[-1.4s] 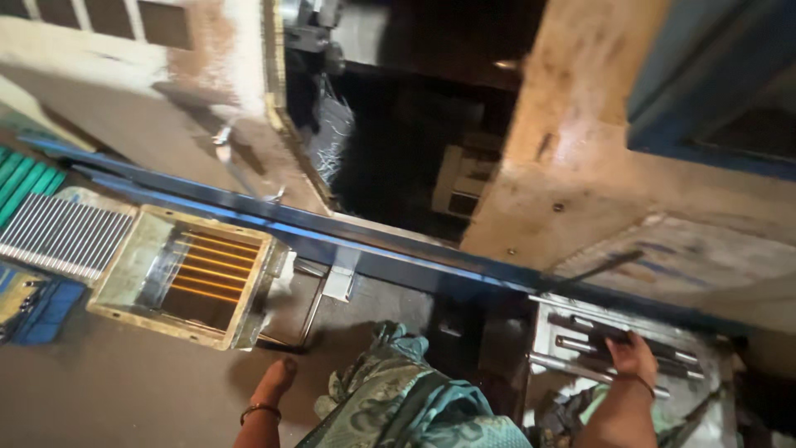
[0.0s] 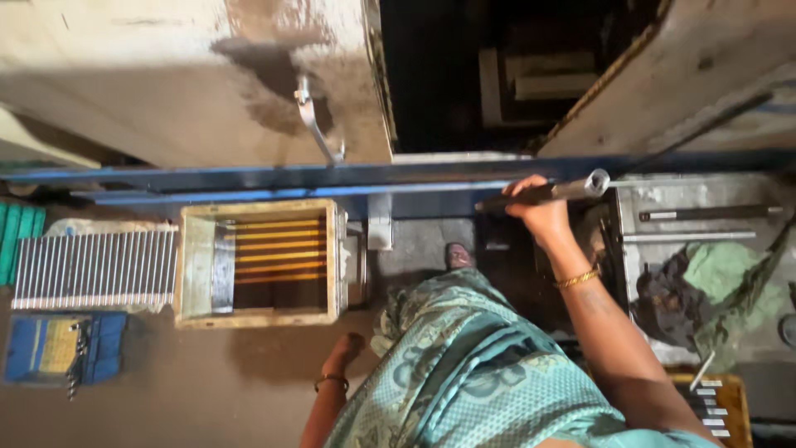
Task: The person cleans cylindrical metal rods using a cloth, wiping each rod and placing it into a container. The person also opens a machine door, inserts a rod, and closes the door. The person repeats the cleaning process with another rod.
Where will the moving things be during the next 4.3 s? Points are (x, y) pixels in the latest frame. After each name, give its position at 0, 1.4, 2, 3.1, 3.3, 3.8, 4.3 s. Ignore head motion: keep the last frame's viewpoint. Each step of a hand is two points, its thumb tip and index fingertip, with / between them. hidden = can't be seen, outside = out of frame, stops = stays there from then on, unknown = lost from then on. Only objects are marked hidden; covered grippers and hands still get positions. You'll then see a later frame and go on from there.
dark metal rod with shiny ends: (547, 193) outside outside outside outside outside outside
sliding machine door with handle: (199, 56) outside (169, 0) outside outside outside outside
left hand: (368, 330)/(367, 332) (301, 165)/(294, 165) (309, 186)/(299, 187) (297, 174)/(294, 178) (298, 173)/(295, 173) (293, 155)/(290, 158) (297, 117)/(295, 123)
right hand: (506, 210)/(515, 197) (436, 4)/outside outside outside outside outside outside

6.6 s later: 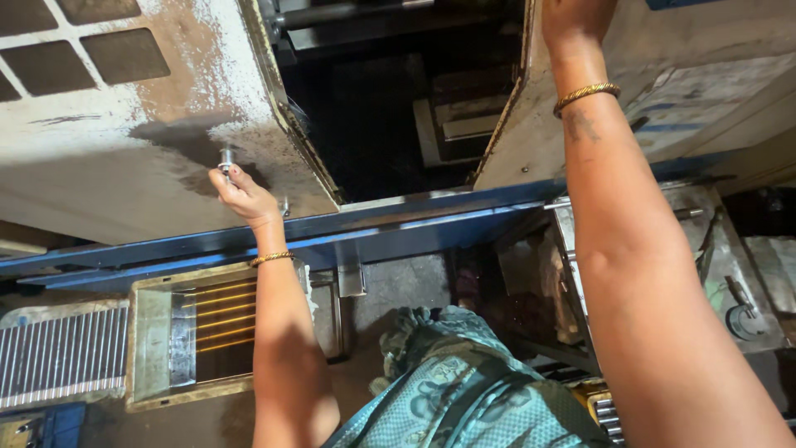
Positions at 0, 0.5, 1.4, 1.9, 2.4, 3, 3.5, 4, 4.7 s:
sliding machine door with handle: (118, 112) (102, 111) (99, 104) (99, 100) (122, 92) (163, 100) (155, 95) (164, 102) (170, 115)
dark grey rag: hidden hidden hidden hidden (654, 325) (654, 325) (654, 325) (654, 325) (603, 306)
left hand: (227, 158)/(232, 168) (228, 158)/(231, 168) (225, 157)/(231, 169) (222, 154)/(229, 165) (217, 153)/(224, 163) (207, 148)/(217, 160) (215, 157)/(222, 169) (212, 153)/(219, 163) (239, 145)/(250, 155)

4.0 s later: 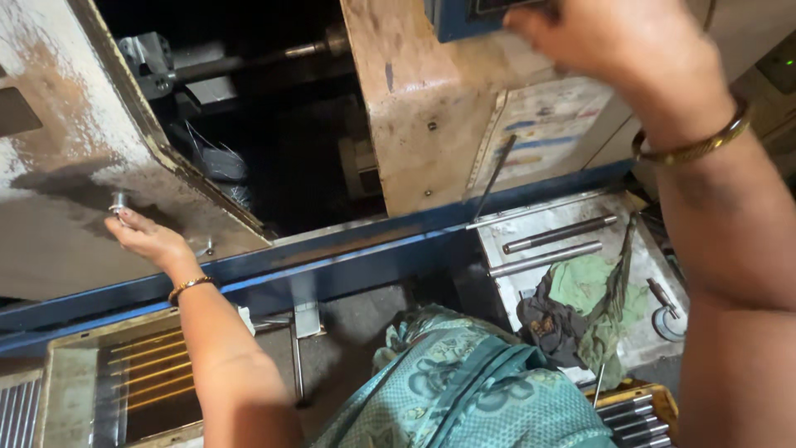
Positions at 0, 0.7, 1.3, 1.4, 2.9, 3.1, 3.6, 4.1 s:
sliding machine door with handle: (56, 156) (56, 166) (139, 137) (176, 137) (243, 154) (247, 149) (243, 142) (257, 136)
shiny hollow steel rod: (545, 259) (545, 259) (545, 259) (545, 259) (545, 259) (549, 260) (568, 276) (568, 310)
dark grey rag: (551, 326) (533, 316) (526, 319) (526, 323) (546, 315) stops
left hand: (110, 199)/(124, 208) (133, 189)/(151, 198) (221, 185)/(233, 193) (234, 186)/(244, 192) (277, 192)/(278, 184) (280, 193)/(281, 183) (281, 190)/(285, 186) (288, 190)/(289, 182)
right hand: (510, 28)/outside (525, 325)/(522, 293) (518, 312)/(517, 305) (519, 317)/(517, 308) (508, 258)/(502, 272) (504, 256)/(507, 271) (544, 281)/(531, 281) (532, 343)/(549, 333)

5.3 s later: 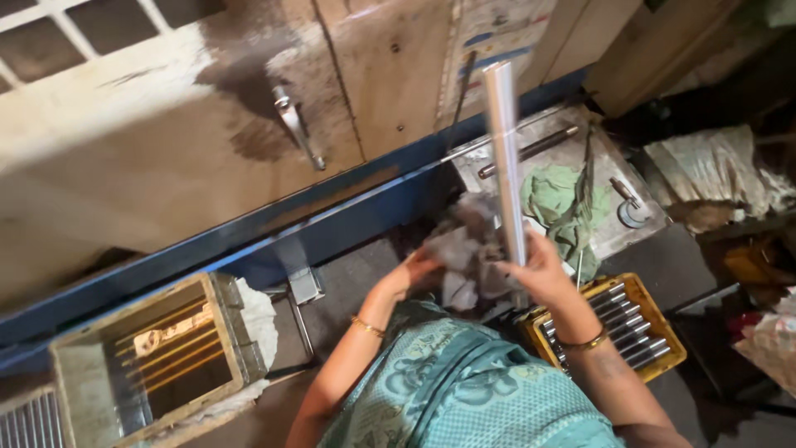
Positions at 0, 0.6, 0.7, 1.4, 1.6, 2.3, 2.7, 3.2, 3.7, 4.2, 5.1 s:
shiny hollow steel rod: (509, 187) (394, 229) (358, 241) (363, 281) (352, 284) (368, 246) (377, 274) (368, 251) (305, 217) (317, 238) (599, 219)
dark grey rag: (470, 253) (383, 275) (384, 252) (322, 251) (305, 256) (314, 261) (344, 258) (425, 271) (380, 272) (361, 278) (373, 297)
left hand: (447, 258)/(445, 240) (403, 256)/(381, 232) (400, 245)/(378, 225) (306, 204)/(292, 204) (297, 212)/(285, 213) (291, 228)/(300, 218) (320, 232)/(328, 219) (417, 256)/(420, 249) (377, 232)/(378, 229) (362, 247)/(353, 245) (366, 280)/(355, 271)
right hand: (499, 266)/(502, 229) (423, 277)/(423, 249) (410, 287)/(397, 246) (408, 297)/(375, 262) (411, 310)/(379, 267) (436, 300)/(419, 252) (457, 273)/(423, 270) (474, 205)/(418, 202) (418, 229)/(384, 221) (404, 270)/(401, 232) (580, 233)/(607, 223)

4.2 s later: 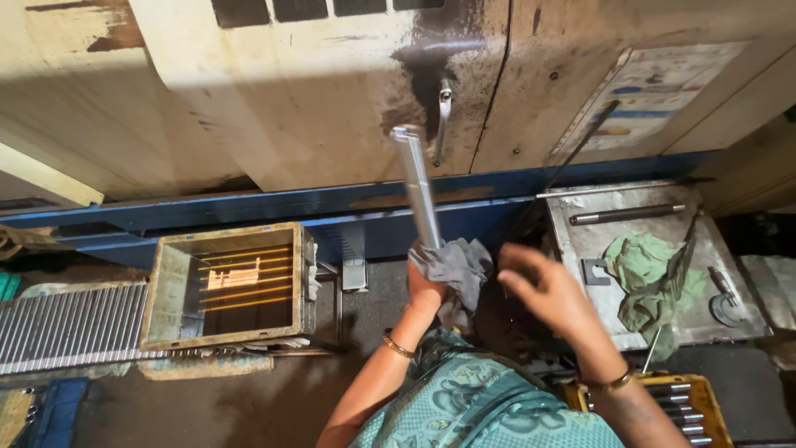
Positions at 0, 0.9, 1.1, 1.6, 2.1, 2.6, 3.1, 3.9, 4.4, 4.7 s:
shiny hollow steel rod: (425, 224) (729, 285) (738, 302) (595, 297) (550, 288) (509, 271) (487, 262) (456, 267) (442, 264) (445, 266)
dark grey rag: (455, 271) (442, 301) (461, 308) (701, 305) (610, 255) (607, 293) (613, 296) stops
thin cleaning rod wrapped in green cloth: (669, 286) (669, 286) (669, 286) (669, 286) (669, 286) (669, 286) (720, 252) (737, 269) outside outside
left hand: (455, 248)/(445, 245) (433, 286)/(425, 274) (467, 294)/(463, 259) (564, 252)/(594, 271) (534, 247)/(541, 262) (495, 236)/(497, 248) (467, 229)/(476, 242) (444, 239)/(448, 248) (434, 237)/(435, 247) (437, 237)/(438, 247)
right hand: (496, 279)/(499, 245) (701, 294)/(736, 292) (712, 304)/(747, 301) (576, 296)/(584, 292) (572, 295)/(583, 242) (601, 308)/(612, 277) (645, 327)/(667, 329) (690, 328)/(682, 334) (729, 328)/(746, 330) (757, 349)/(773, 351)

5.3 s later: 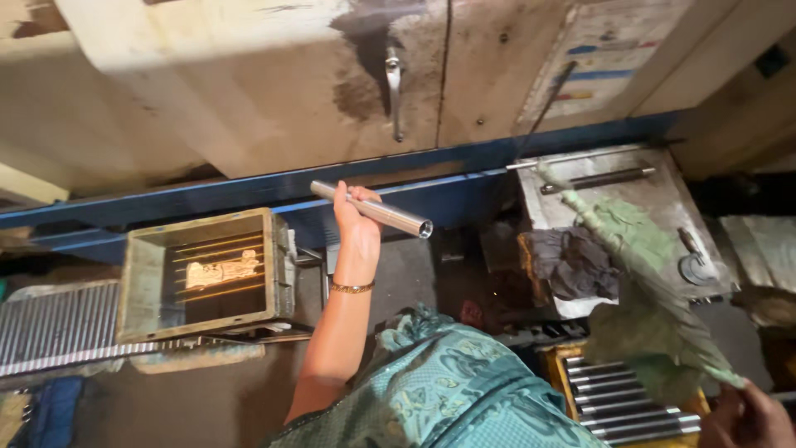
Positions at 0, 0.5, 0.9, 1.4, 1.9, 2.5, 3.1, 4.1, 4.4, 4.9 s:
shiny hollow steel rod: (369, 209) (344, 185) (343, 183) (353, 184) (369, 189) (379, 191) (446, 251) (461, 304) (423, 316) (425, 274)
thin cleaning rod wrapped in green cloth: (641, 286) (581, 296) (578, 302) (510, 294) (485, 276) (502, 291) (379, 128) (512, 263) (611, 284) (636, 319)
left hand: (340, 180)/(351, 194) (300, 154)/(315, 163) (300, 158)/(313, 165) (320, 156)/(329, 151) (342, 157)/(351, 153) (366, 175)/(374, 163) (446, 217)/(441, 220) (451, 330)/(440, 311) (419, 328)/(420, 308) (428, 284)/(433, 274)
right hand: (719, 373)/(736, 365) (706, 380)/(711, 361) (705, 392)/(707, 375) (601, 349)/(598, 324) (539, 332)/(531, 306) (633, 307)/(586, 277) (500, 310)/(487, 269) (535, 240)/(524, 240) (761, 260)/(736, 255) (658, 371)/(663, 332)

